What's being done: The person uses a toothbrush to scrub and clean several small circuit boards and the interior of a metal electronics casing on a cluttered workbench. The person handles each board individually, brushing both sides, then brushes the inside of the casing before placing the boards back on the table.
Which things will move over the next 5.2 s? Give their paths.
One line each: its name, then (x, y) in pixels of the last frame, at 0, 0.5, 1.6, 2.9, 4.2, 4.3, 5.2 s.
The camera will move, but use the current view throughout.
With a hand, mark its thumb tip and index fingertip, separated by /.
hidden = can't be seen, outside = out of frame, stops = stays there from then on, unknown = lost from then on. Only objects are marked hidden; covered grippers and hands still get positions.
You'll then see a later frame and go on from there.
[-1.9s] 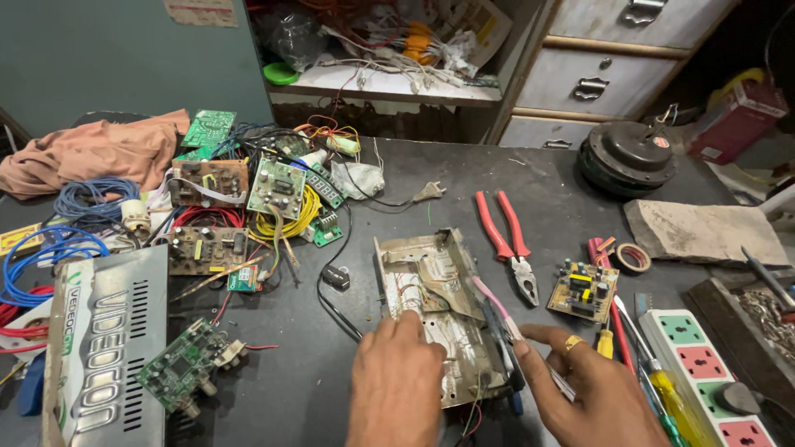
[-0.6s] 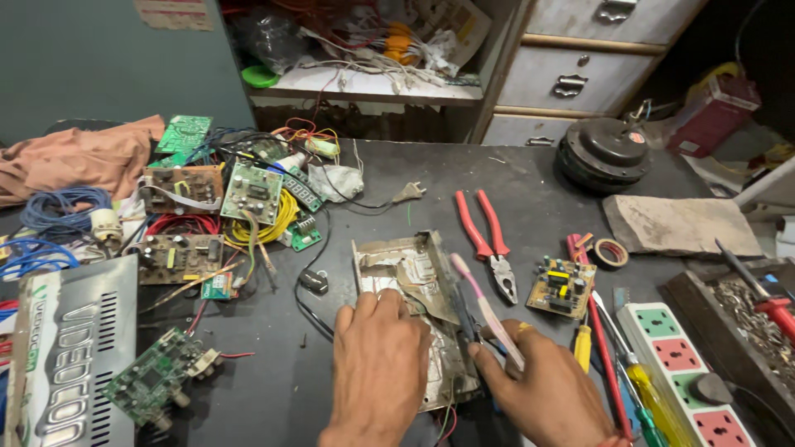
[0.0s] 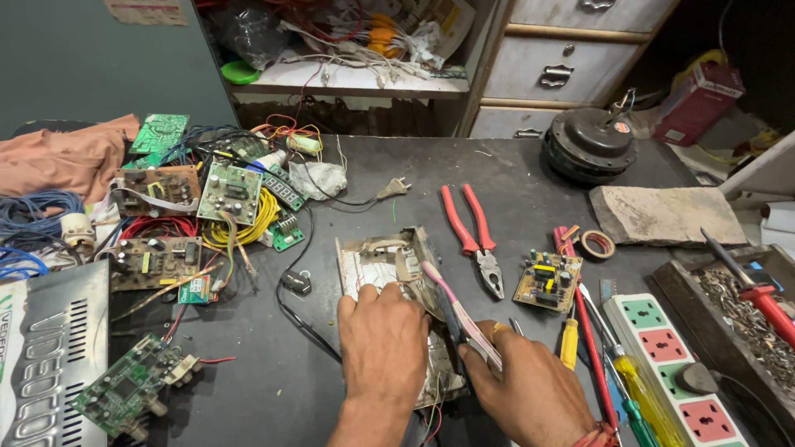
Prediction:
pink and white toothbrush: (465, 319) (464, 321) (444, 313) (405, 399) (426, 368) (413, 361) (391, 405)
open metal electronics casing: (400, 313) (397, 314) (412, 336) (388, 294) (376, 286) (391, 292) (401, 304)
left hand: (428, 320)/(416, 316) (422, 322)/(419, 310) (411, 377)/(359, 329) (361, 303)/(318, 278) (347, 289)/(316, 257) (354, 294)/(334, 268) (339, 301)/(349, 282)
right hand: (463, 352)/(478, 328) (461, 353)/(478, 327) (472, 374)/(452, 323) (437, 415)/(417, 381) (448, 411)/(426, 374) (449, 407)/(427, 370) (408, 415)/(402, 394)

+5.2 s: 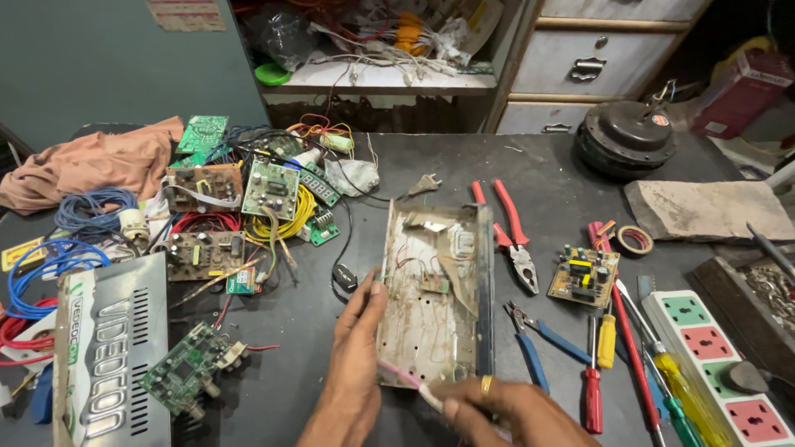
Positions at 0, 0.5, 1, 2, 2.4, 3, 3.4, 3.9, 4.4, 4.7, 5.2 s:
pink and white toothbrush: (425, 391) (412, 401) (528, 302) (545, 254) (559, 228) (550, 143) (450, 188) (423, 226) (340, 339) (380, 391) (470, 232)
open metal electronics casing: (435, 294) (424, 283) (461, 249) (492, 286) (499, 231) (482, 145) (305, 221) (163, 233) (137, 235) (124, 236) (160, 235)
black power cord with plug: (343, 248) (343, 248) (343, 248) (343, 248) (343, 248) (343, 248) (351, 230) (360, 210) (332, 216) stops
left hand: (377, 289)/(384, 272) (371, 288)/(374, 265) (399, 277)/(394, 241) (406, 306)/(427, 262) (404, 288)/(380, 220) (404, 284)/(367, 241) (189, 285)/(277, 223) (123, 246)/(133, 221) (73, 242)/(96, 204) (60, 245)/(86, 205) (102, 246)/(119, 222)
right hand: (442, 401)/(435, 381) (450, 432)/(433, 400) (500, 304)/(506, 307) (582, 251)/(556, 303) (571, 233)/(542, 268) (532, 144)/(528, 164) (429, 245)/(430, 224) (421, 251)/(435, 231) (349, 355)/(356, 341) (417, 406)/(407, 387) (505, 272)/(493, 255)

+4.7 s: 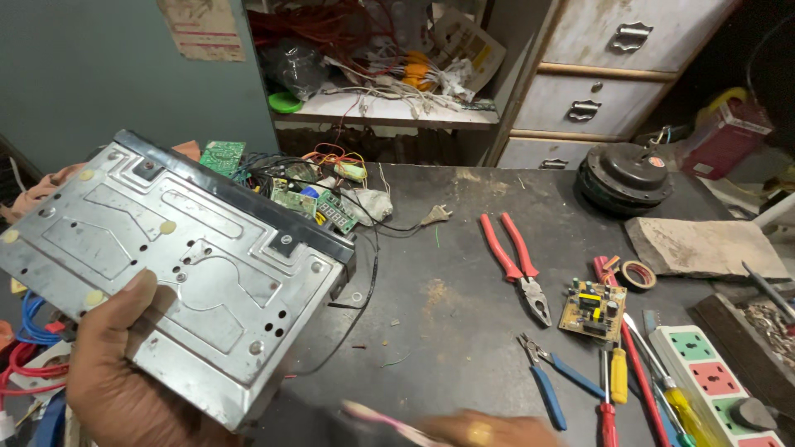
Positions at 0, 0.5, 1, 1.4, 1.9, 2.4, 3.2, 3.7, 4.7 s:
pink and white toothbrush: (400, 427) (489, 267) (475, 258) (491, 320) (558, 270) (550, 309) (511, 332) (507, 381) (479, 404)
open metal electronics casing: (180, 271) (209, 269) (216, 276) (216, 278) (378, 330) (432, 350) (467, 369) (463, 370) (458, 371)
left hand: (130, 281)/(145, 240) (162, 280)/(171, 255) (175, 284)/(188, 259) (174, 285)/(185, 250) (374, 335)/(361, 320) (449, 355)/(438, 336) (431, 384)/(388, 355) (435, 389)/(393, 359) (435, 388)/(394, 359)
right hand: (438, 444)/(426, 424) (524, 308)/(512, 291) (508, 290)/(488, 270) (543, 341)/(518, 327) (583, 321)/(577, 305) (549, 352)/(535, 343) (541, 354)/(524, 342) (530, 429)/(515, 396) (514, 444)/(494, 401)

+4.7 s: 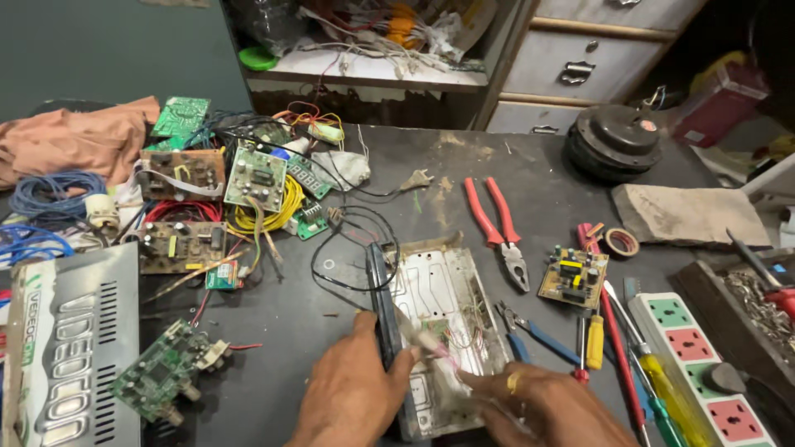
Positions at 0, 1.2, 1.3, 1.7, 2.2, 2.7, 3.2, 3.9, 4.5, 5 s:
pink and white toothbrush: (457, 370) (447, 363) (443, 366) (463, 429) (439, 418) (499, 407) (527, 374) (539, 332) (508, 332) (557, 312)
open metal electronics casing: (437, 338) (442, 336) (446, 337) (458, 335) (437, 324) (435, 321) (436, 327) (437, 333) (448, 319) (504, 253)
left hand: (412, 355)/(370, 326) (409, 346)/(373, 319) (408, 345)/(373, 321) (412, 348)/(377, 323) (400, 334)/(366, 306) (396, 331)/(362, 313) (400, 338)/(364, 321) (396, 342)/(358, 320) (413, 357)/(371, 319) (414, 300)/(388, 254)
right hand: (491, 409)/(474, 367) (466, 401)/(453, 363) (468, 408)/(460, 377) (512, 445)/(495, 417) (506, 439)/(501, 410) (515, 432)/(505, 403) (556, 420)/(553, 396) (564, 387)/(562, 374) (502, 347)/(516, 334) (507, 319)/(518, 287)

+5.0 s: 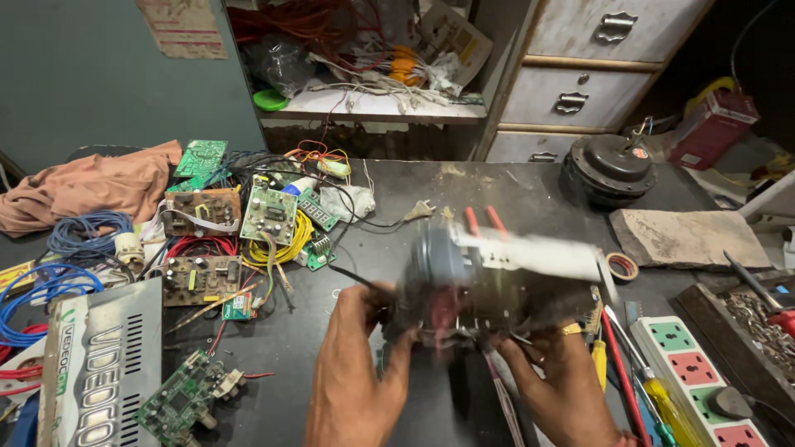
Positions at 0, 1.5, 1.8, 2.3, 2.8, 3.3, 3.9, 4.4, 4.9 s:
open metal electronics casing: (491, 286) (444, 351) (443, 354) (441, 359) (451, 367) stops
green circuit board with metal connectors: (186, 397) (186, 397) (191, 398) (199, 398) (225, 415) (237, 416) (244, 409) (331, 361) (445, 390)
black power cord with plug: (342, 236) (332, 267) (336, 276) stops
left hand: (407, 332)/(381, 289) (368, 361)/(349, 362) (243, 327)/(236, 318) (192, 386)/(165, 371) (188, 378)/(163, 382) (243, 418)/(205, 403) (246, 395)/(212, 392) (316, 359)/(303, 323) (443, 379)/(446, 362)
right hand: (501, 348)/(510, 316) (507, 376)/(518, 367) (470, 390)/(488, 380) (475, 382)/(489, 373) (524, 363)/(543, 364) (506, 367)/(526, 364) (479, 420)/(478, 401) (483, 366)/(474, 310) (488, 360)/(474, 320)

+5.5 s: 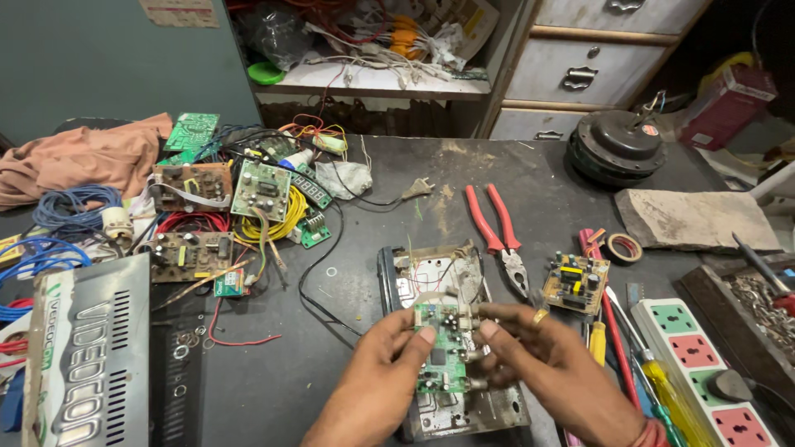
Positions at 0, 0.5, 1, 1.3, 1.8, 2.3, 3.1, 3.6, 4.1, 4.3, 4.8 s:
pink and white toothbrush: (540, 317) (540, 317) (523, 339) (467, 344) (472, 362) (523, 306) (472, 341) (472, 339) (469, 344) (506, 347) (498, 341)
green circuit board with metal connectors: (442, 348) (455, 342) (434, 328) (431, 329) (429, 325) (422, 330) (402, 334) (407, 334) (406, 331) (414, 336) (422, 341)
left hand: (432, 334)/(437, 322) (442, 332)/(434, 316) (424, 313)/(427, 311) (414, 315)/(416, 309) (414, 312)/(415, 307) (392, 313)/(408, 302) (374, 304)/(397, 327) (387, 316)/(398, 314) (388, 336)/(393, 315) (390, 334)/(394, 318) (395, 315)/(392, 327)
right hand: (489, 330)/(475, 311) (538, 389)/(553, 355) (553, 361)/(544, 342) (487, 362)/(478, 354) (499, 376)/(498, 368) (538, 332)/(532, 329) (487, 358)/(491, 352) (508, 346)/(506, 351) (493, 350)/(498, 360) (519, 351)/(519, 355) (518, 341)/(517, 334)

